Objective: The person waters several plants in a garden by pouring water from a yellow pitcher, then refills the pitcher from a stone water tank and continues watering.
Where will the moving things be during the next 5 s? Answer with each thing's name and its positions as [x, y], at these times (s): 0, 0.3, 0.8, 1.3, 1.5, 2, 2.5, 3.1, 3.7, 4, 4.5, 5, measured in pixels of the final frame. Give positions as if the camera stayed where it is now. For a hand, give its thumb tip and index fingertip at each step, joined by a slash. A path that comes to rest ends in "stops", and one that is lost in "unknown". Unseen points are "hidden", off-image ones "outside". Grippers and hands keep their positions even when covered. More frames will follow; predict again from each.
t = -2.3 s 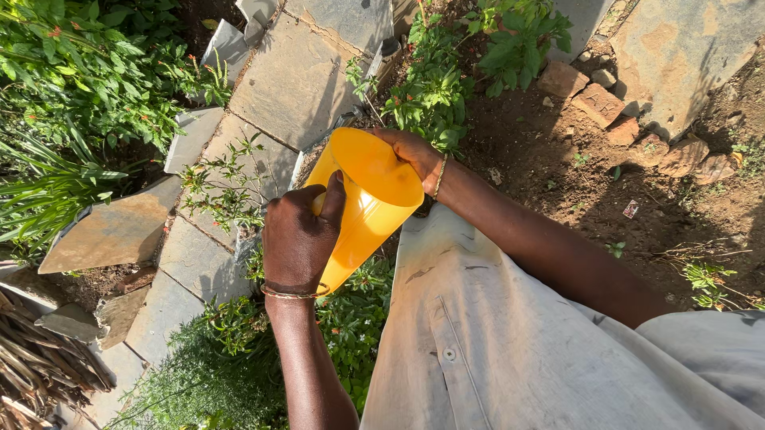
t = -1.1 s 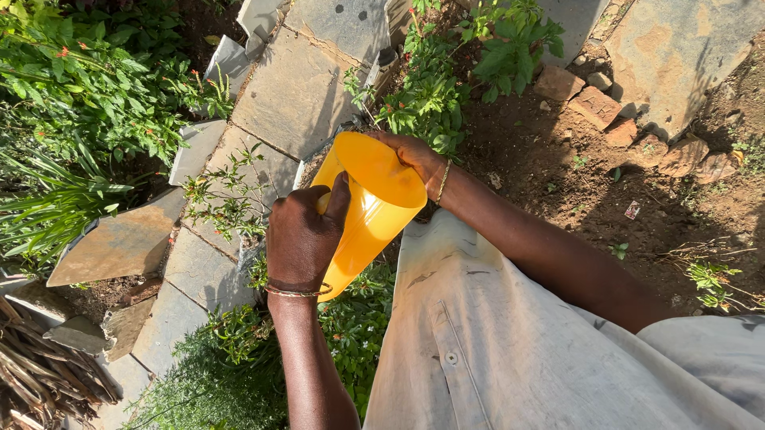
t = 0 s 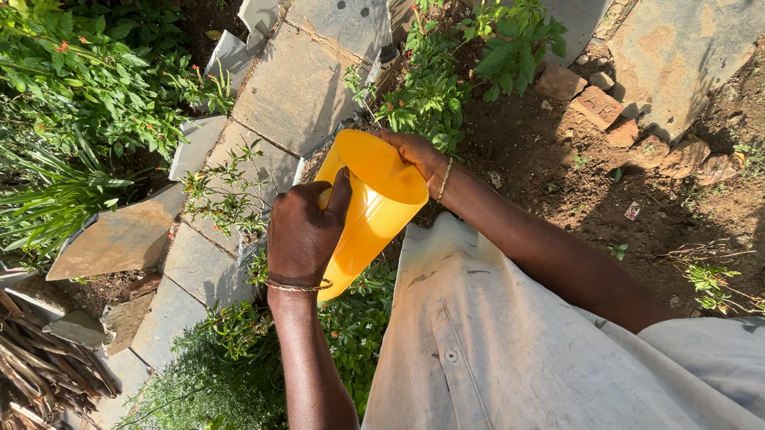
yellow plastic pitcher: [362, 208] [363, 205] [363, 197] [366, 188] [367, 184] [370, 175] [375, 167] [382, 159] [408, 137] [410, 123] [393, 101] [392, 78]
left hand: [346, 177]/[334, 190] [347, 171]/[336, 186] [347, 163]/[335, 177] [354, 153]/[342, 171] [355, 146]/[343, 164] [364, 132]/[352, 154] [373, 122]/[358, 141] [387, 106]/[371, 127] [414, 81]/[396, 104] [418, 64]/[400, 92] [409, 25]/[386, 58] outside/[389, 23]
right hand: [381, 133]/[362, 137] [383, 131]/[364, 135] [382, 121]/[368, 124] [386, 114]/[374, 119] [388, 111]/[377, 115] [396, 104]/[382, 106] [410, 94]/[395, 93] [423, 84]/[410, 84] [448, 65]/[434, 66] [456, 49]/[442, 49] [450, 25]/[437, 27] outside/[440, 3]

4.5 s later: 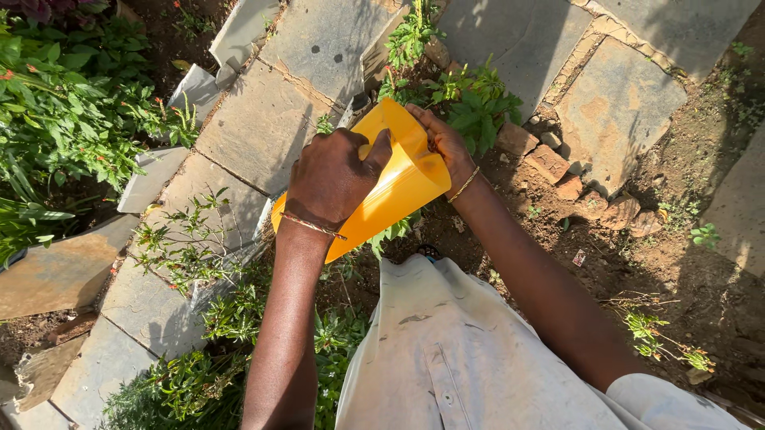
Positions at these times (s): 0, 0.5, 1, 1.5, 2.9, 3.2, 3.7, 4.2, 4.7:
yellow plastic pitcher: [368, 183] [368, 160] [377, 137] [380, 135] [371, 179] [362, 184] [336, 194] [303, 217] [285, 212]
left hand: [389, 138]/[364, 156] [393, 103]/[368, 126] [404, 73]/[376, 96] [415, 68]/[384, 80] [402, 116]/[371, 116] [391, 122]/[359, 119] [350, 134]/[321, 135] [300, 154]/[276, 159] [263, 157]/[241, 166]
right hand: [422, 110]/[410, 110] [428, 89]/[413, 88] [446, 62]/[426, 62] [449, 63]/[432, 67] [439, 114]/[424, 113] [434, 120]/[420, 119] [403, 126]/[387, 127] [366, 144]/[346, 145] [346, 137]/[333, 141]

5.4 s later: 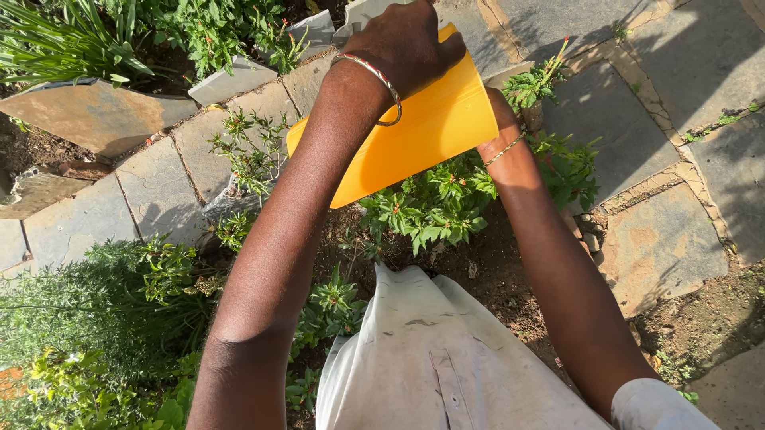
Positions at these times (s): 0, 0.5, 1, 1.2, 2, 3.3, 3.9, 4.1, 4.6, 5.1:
yellow plastic pitcher: [397, 121] [396, 75] [394, 82] [391, 96] [396, 133] [464, 154] [492, 154] [497, 156] stops
left hand: [459, 41]/[422, 35] outside outside [449, 2]/outside [462, 53]/[424, 57] [570, 92]/[526, 85] [615, 91]/[572, 78] [618, 98]/[580, 78] [620, 109]/[582, 90] [622, 103]/[582, 87]
right hand: [466, 89]/[454, 85] [466, 33]/[457, 35] [460, 50]/[450, 50] [461, 65]/[452, 65] [468, 110]/[455, 105] [546, 133]/[531, 125] [579, 137]/[563, 127] [585, 140]/[569, 128] stops

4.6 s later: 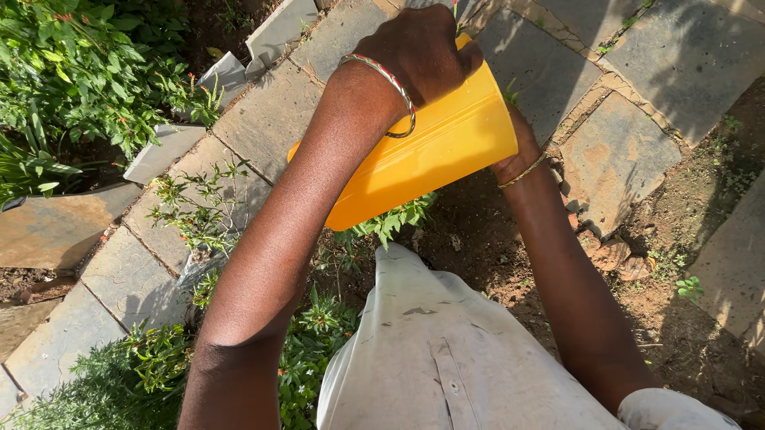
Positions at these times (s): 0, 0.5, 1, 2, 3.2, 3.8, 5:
yellow plastic pitcher: [408, 136] [405, 132] [408, 118] [406, 94] [395, 121] [372, 173] [383, 230]
left hand: [476, 53]/[442, 47] [473, 46]/[440, 44] [477, 27]/[447, 26] outside [454, 27]/[423, 28] [431, 96]/[398, 103] [436, 173]/[403, 179]
right hand: [485, 87]/[465, 83] [483, 87]/[464, 82] [486, 75]/[469, 67] [478, 56]/[463, 53] [466, 79]/[452, 78] [441, 124]/[424, 127] [453, 198]/[440, 201]

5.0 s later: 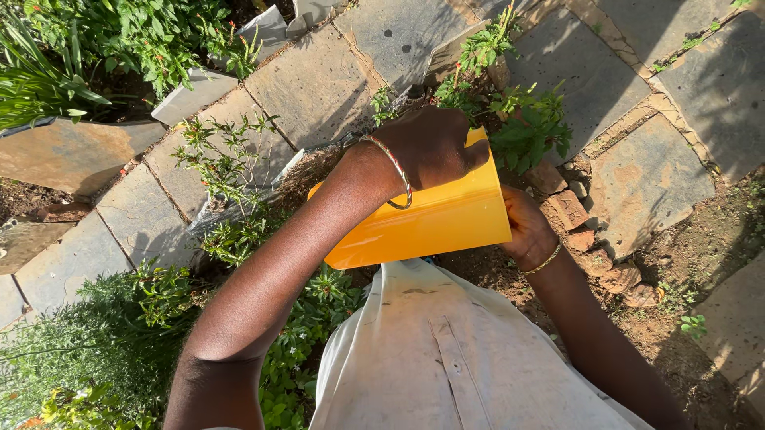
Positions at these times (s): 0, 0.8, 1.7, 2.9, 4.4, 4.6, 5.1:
yellow plastic pitcher: [412, 204] [354, 211] [343, 192] [324, 201] [325, 193] [338, 193] [392, 183]
left hand: [486, 152]/[447, 154] [394, 150]/[367, 148] [373, 119]/[339, 117] [341, 135]/[318, 135] [341, 126]/[315, 125] [365, 130]/[337, 131] [450, 132]/[420, 128]
right hand: [486, 186]/[472, 187] [422, 176]/[405, 180] [403, 148]/[384, 153] [385, 157]/[367, 164] [385, 149]/[368, 153] [399, 149]/[381, 154] [460, 157]/[446, 161]

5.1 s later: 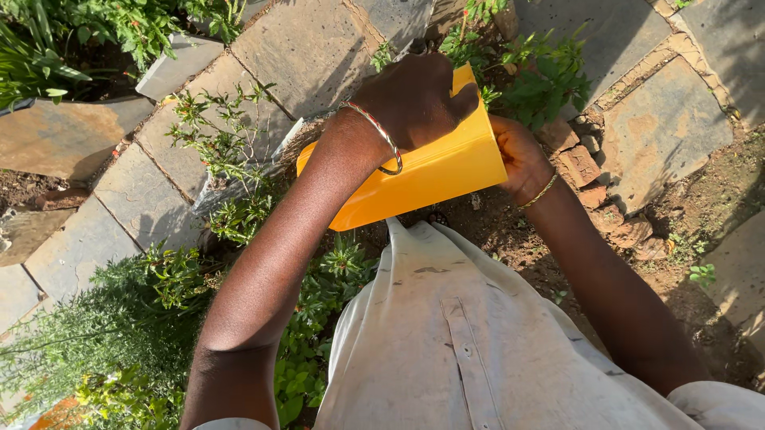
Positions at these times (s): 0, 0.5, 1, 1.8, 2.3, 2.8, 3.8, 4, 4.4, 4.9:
yellow plastic pitcher: [408, 153] [470, 162] [503, 178] [505, 179] [500, 172] [501, 170] [497, 175] stops
left hand: [477, 94]/[440, 91] [561, 124]/[520, 122] [611, 150]/[574, 143] [617, 159]/[579, 149] [606, 144]/[572, 137] [607, 143]/[575, 134] [603, 152]/[576, 144] [602, 155]/[574, 148] [604, 160]/[571, 151] [602, 163]/[574, 150]
right hand: [478, 119]/[463, 124] [547, 144]/[527, 142] [572, 184]/[557, 179] [575, 188]/[560, 179] [567, 177]/[550, 169] [569, 177]/[553, 169] [569, 179]/[553, 171] [566, 181]/[549, 172] [567, 185]/[551, 176] [568, 188]/[553, 180]

